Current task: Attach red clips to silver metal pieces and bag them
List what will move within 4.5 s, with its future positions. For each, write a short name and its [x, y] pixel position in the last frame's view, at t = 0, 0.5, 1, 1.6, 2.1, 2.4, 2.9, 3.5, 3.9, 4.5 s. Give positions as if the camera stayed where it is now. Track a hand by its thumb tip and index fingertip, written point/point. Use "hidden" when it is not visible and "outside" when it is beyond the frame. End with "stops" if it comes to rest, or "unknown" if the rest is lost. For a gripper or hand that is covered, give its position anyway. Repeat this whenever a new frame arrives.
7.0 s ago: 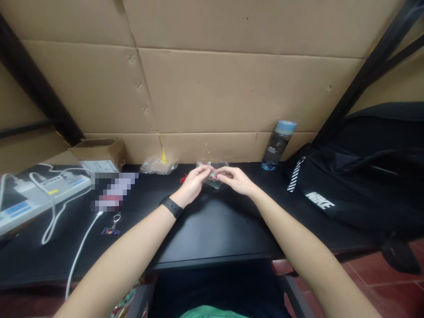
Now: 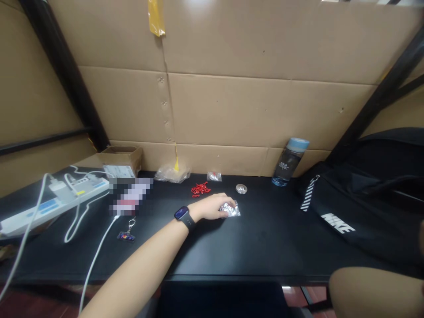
small clear bag containing a silver piece with red clip: [231, 209] [231, 208] [218, 180] [202, 176] [207, 176] [201, 175] stops
left hand: [228, 215]/[237, 207] [227, 215]/[236, 207] [210, 186]/[221, 179] [201, 176]/[201, 174] [204, 178]/[206, 176] [198, 183]/[202, 181] [193, 194]/[197, 193] [197, 198]/[199, 198] [199, 200]/[202, 202] [200, 201]/[201, 202]

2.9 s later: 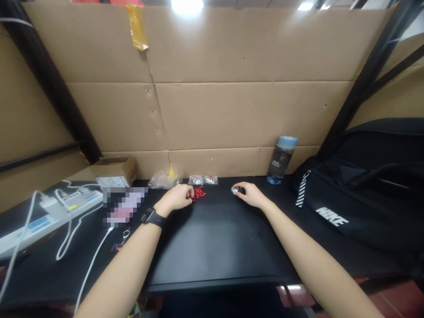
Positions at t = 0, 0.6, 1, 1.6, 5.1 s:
left hand: [188, 200]/[192, 199] [192, 203]/[194, 203] [194, 205]/[197, 207] [195, 206]/[197, 207] unknown

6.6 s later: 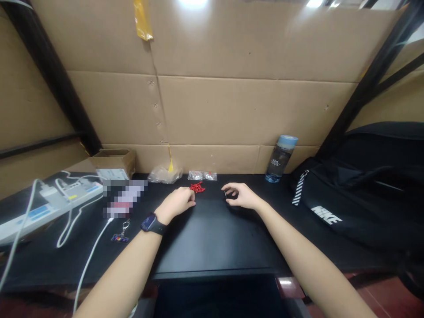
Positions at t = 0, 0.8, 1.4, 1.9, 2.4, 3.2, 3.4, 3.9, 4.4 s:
round silver metal piece: [227, 195] [222, 198] [222, 199] [222, 197] [222, 197] [218, 195] stops
small red clip: [197, 202] [197, 202] [197, 202] [197, 202] [204, 201] [215, 194] stops
left hand: [193, 203]/[192, 204] [237, 259]/[248, 261] unknown
right hand: [229, 201]/[222, 191] [223, 205]/[218, 195] [223, 204]/[218, 195] [223, 204]/[217, 193] [223, 205]/[218, 193] [220, 203]/[217, 191] stops

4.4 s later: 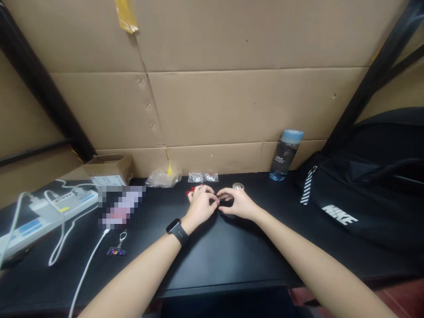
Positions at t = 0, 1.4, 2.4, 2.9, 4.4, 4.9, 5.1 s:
left hand: [217, 201]/[219, 203] [216, 201]/[219, 203] [216, 197]/[218, 199] [220, 196]/[217, 186] [220, 205]/[218, 189] stops
right hand: [221, 209]/[217, 197] [220, 208]/[214, 195] [220, 206]/[217, 190] [221, 204]/[217, 188] unknown

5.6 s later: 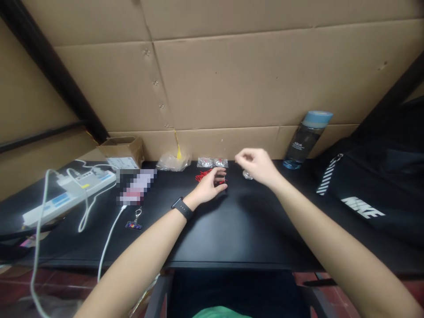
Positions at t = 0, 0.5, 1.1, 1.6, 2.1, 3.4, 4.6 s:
round silver metal piece: [223, 179] [226, 183] [227, 185] [227, 185] [227, 187] [233, 184] [235, 180]
small red clip: [222, 183] [227, 185] [228, 185] [229, 185] [231, 185] [233, 181] [234, 176]
left hand: [228, 187]/[227, 172] [230, 191]/[230, 177] [230, 195]/[231, 183] [229, 194]/[233, 184] [228, 194]/[232, 182] [233, 198]/[238, 186] [235, 200]/[240, 189]
right hand: [237, 158]/[240, 166] [230, 184]/[230, 184] [230, 187]/[230, 187] [231, 188]/[232, 188] [236, 187]/[236, 187] [236, 181]/[237, 183] [252, 176]/[248, 169]

